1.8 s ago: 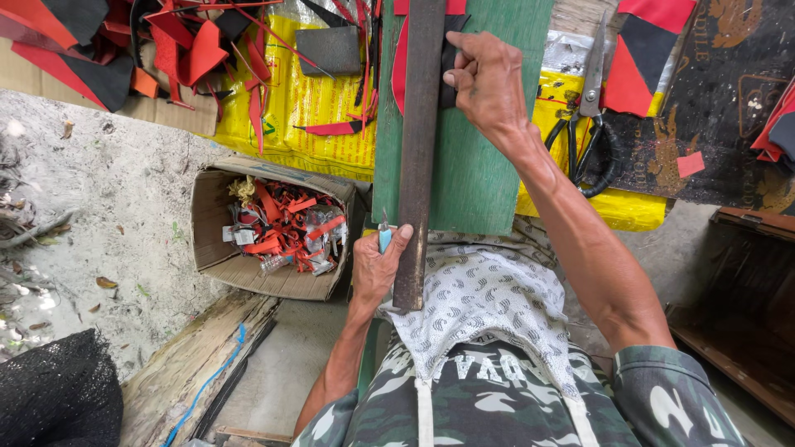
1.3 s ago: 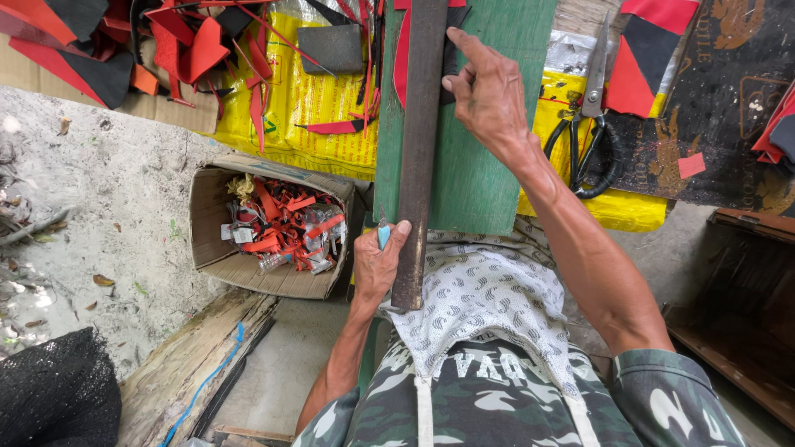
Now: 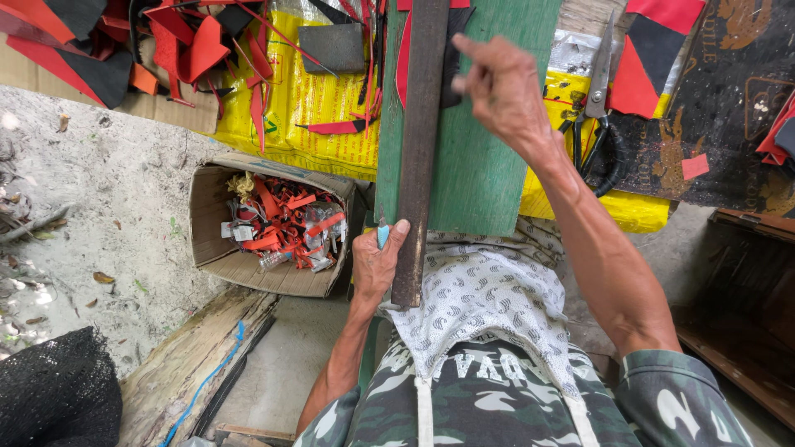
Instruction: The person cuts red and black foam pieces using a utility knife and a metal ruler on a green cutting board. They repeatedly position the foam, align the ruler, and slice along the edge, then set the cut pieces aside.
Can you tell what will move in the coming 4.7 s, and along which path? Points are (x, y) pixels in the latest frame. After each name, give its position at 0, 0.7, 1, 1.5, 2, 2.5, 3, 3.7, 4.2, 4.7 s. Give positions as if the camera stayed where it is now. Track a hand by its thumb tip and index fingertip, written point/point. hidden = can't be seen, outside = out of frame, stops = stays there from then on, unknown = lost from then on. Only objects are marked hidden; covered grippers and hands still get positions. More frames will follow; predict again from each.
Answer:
long dark metal ruler: (420, 130) (389, 153) (398, 153) (401, 162) (398, 171) (388, 180) (378, 180) (379, 177) (384, 175) (389, 174)
light blue utility knife: (383, 237) (349, 283) (361, 275) (304, 257) (359, 105) (369, 79) (359, 78) (360, 131) (364, 180) (366, 200)
left hand: (403, 223)/(392, 254) (374, 268)/(355, 305) (386, 265)/(366, 299) (314, 255)/(326, 247) (362, 93)/(364, 71) (371, 79)/(375, 72) (359, 73)/(356, 73) (362, 131)/(358, 140) (364, 181)/(364, 168) (364, 207)/(365, 188)
right hand: (467, 67)/(456, 23) (397, 117)/(402, 3) (403, 126)/(401, 9) (407, 151)/(404, 30) (408, 156)/(397, 42) (404, 163)/(388, 53) (393, 164)/(377, 52) (389, 156)/(380, 42) (388, 155)/(390, 44) (391, 151)/(392, 45)

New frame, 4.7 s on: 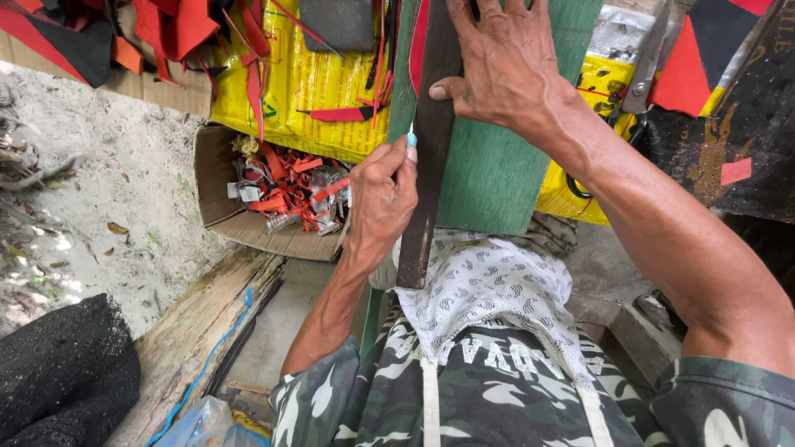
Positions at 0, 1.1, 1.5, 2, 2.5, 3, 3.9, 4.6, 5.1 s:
long dark metal ruler: (434, 120) (424, 120) (422, 120) (425, 116) (420, 106) (423, 110) (421, 125) (427, 114) (427, 106)
light blue utility knife: (411, 145) (414, 13) (409, 39) (409, 75) (399, 132) (412, 1) (411, 28) (407, 134) (379, 93)
left hand: (410, 152)/(410, 134) (414, 9)/(414, 17) (408, 40)/(408, 43) (407, 87)/(404, 89) (397, 139)/(399, 119) (414, 5)/outside (409, 32)/(411, 32) (406, 135)/(406, 118) (401, 93)/(393, 96)
right hand: (436, 96)/outside (436, 100)/outside (434, 98)/outside (435, 92)/outside (426, 76)/outside (436, 88)/outside (436, 106)/outside (436, 95)/outside (435, 83)/outside

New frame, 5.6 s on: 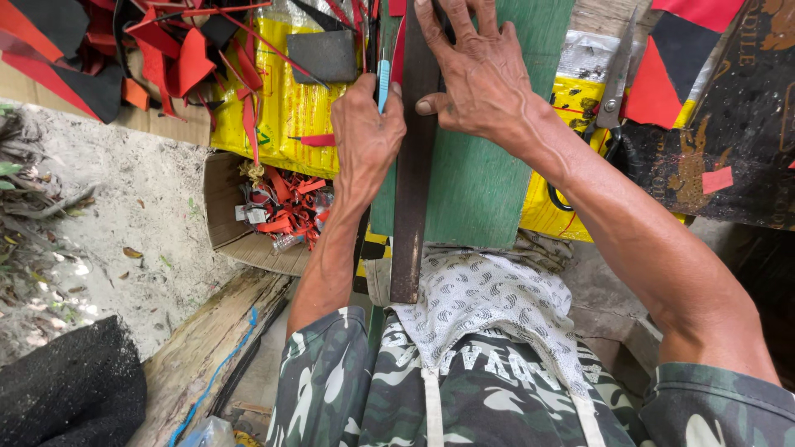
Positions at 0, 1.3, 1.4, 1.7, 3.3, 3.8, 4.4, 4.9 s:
long dark metal ruler: (417, 134) (417, 141) (417, 140) (416, 135) (366, 86) (335, 101) (329, 98) (328, 98)
light blue utility knife: (384, 86) (397, 131) (397, 152) (386, 89) (333, 223) (308, 235) (301, 231) (301, 232)
crimson and black foam piece: (399, 50) (399, 50) (399, 50) (399, 50) hidden outside outside outside
left hand: (397, 81)/(384, 97) (397, 134)/(398, 130) (396, 151)/(398, 141) (407, 82)/(385, 84) (357, 230)/(348, 229) (333, 246)/(321, 250) (327, 241)/(313, 248) (327, 244)/(318, 244)
right hand: (425, 111)/outside (425, 118)/(418, 7) (426, 115)/(420, 8) (428, 109)/(445, 14) unknown

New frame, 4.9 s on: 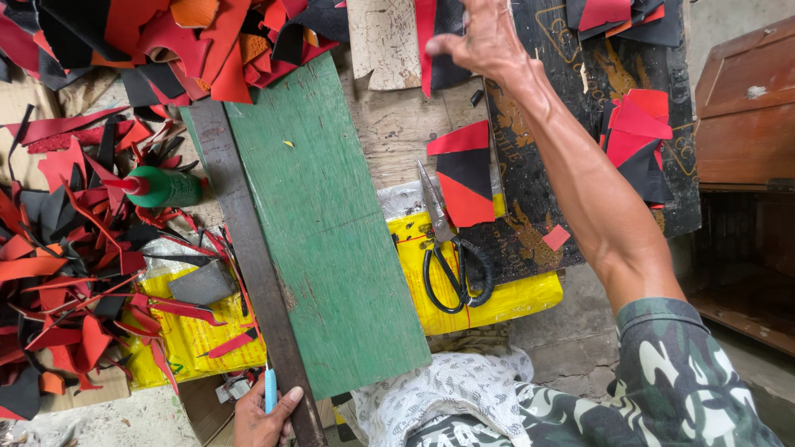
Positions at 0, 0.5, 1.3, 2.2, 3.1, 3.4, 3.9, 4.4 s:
long dark metal ruler: (255, 258) (253, 250) (272, 249) (317, 253) (313, 252) (314, 252) (311, 245) (296, 235)
light blue utility knife: (270, 390) (270, 382) (276, 359) (316, 355) (315, 357) (315, 357) (312, 353) (300, 345)
crimson and black foam piece: (439, 40) (436, 34) (632, 139) stops
jagged black and orange-red foam piece: hidden hidden hidden outside outside outside (321, 100) (349, 134)
left hand: (299, 390)/(291, 393) (297, 383)/(285, 394) (304, 359)/(292, 370) (344, 359)/(339, 346) (343, 362)/(338, 345) (343, 362)/(336, 345) (340, 357)/(336, 348) (328, 347)/(321, 349)
right hand: (430, 45)/outside (427, 44)/outside (648, 114)/(675, 92) (317, 43)/(316, 13) outside outside (329, 40)/(322, 23) (380, 184)/(368, 174)

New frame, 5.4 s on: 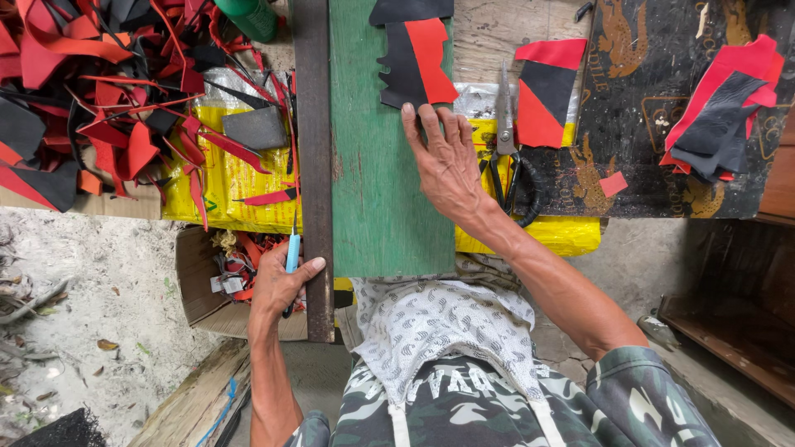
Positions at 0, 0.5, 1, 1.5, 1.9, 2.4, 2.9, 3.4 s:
long dark metal ruler: (316, 147) (316, 147) (318, 149) (306, 145) (302, 156) stops
light blue utility knife: (293, 253) (292, 255) (295, 257) (289, 258) (286, 263) (280, 267) stops
jagged black and orange-red foam piece: (416, 52) (416, 51) (418, 53) outside outside outside outside outside
left hand: (322, 262)/(311, 262) (323, 262)/(309, 264) (325, 264)/(310, 265) (318, 267)/(301, 272) (315, 273)/(305, 271) (311, 277)/(298, 278) stops
right hand: (433, 155)/(409, 106) (433, 133)/(409, 108) (429, 134)/(412, 110) (516, 9)/outside outside (501, 12)/(499, 6) (513, 31)/(496, 2) (520, 72)/(490, 19)

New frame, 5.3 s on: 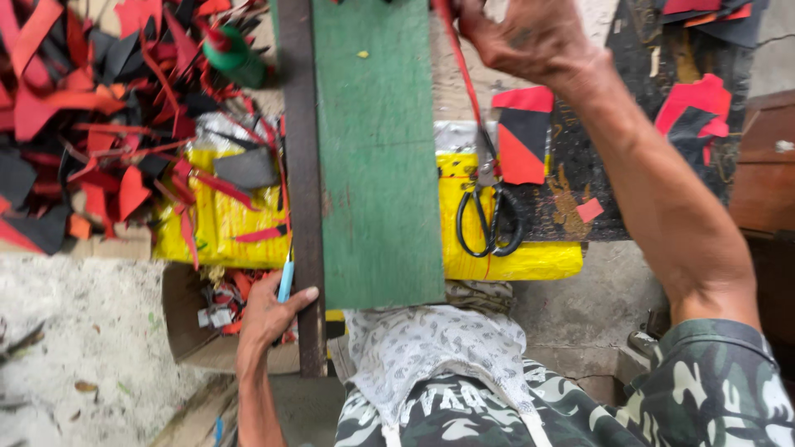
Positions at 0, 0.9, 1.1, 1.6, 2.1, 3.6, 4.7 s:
long dark metal ruler: (303, 171) (325, 207) (343, 208) (351, 186) (337, 196) (354, 190) (358, 191)
light blue utility knife: (286, 282) (295, 306) (315, 304) (332, 291) (309, 297) (340, 303) (344, 305)
jagged black and orange-red foam piece: (465, 68) (370, 125) (366, 122) (360, 110) (366, 114) (366, 124) (370, 118)
left hand: (313, 291)/(307, 285) (319, 304)/(322, 300) (339, 301)/(343, 301) (352, 281)/(357, 296) (330, 288)/(337, 299) (360, 289)/(355, 317) (363, 292)/(355, 323)
right hand: (471, 16)/(474, 9) (386, 81)/(376, 72) (368, 73)/(360, 61) (368, 69)/(371, 64) (374, 53)/(389, 64) (371, 134)/(359, 68) (374, 129)/(360, 61)

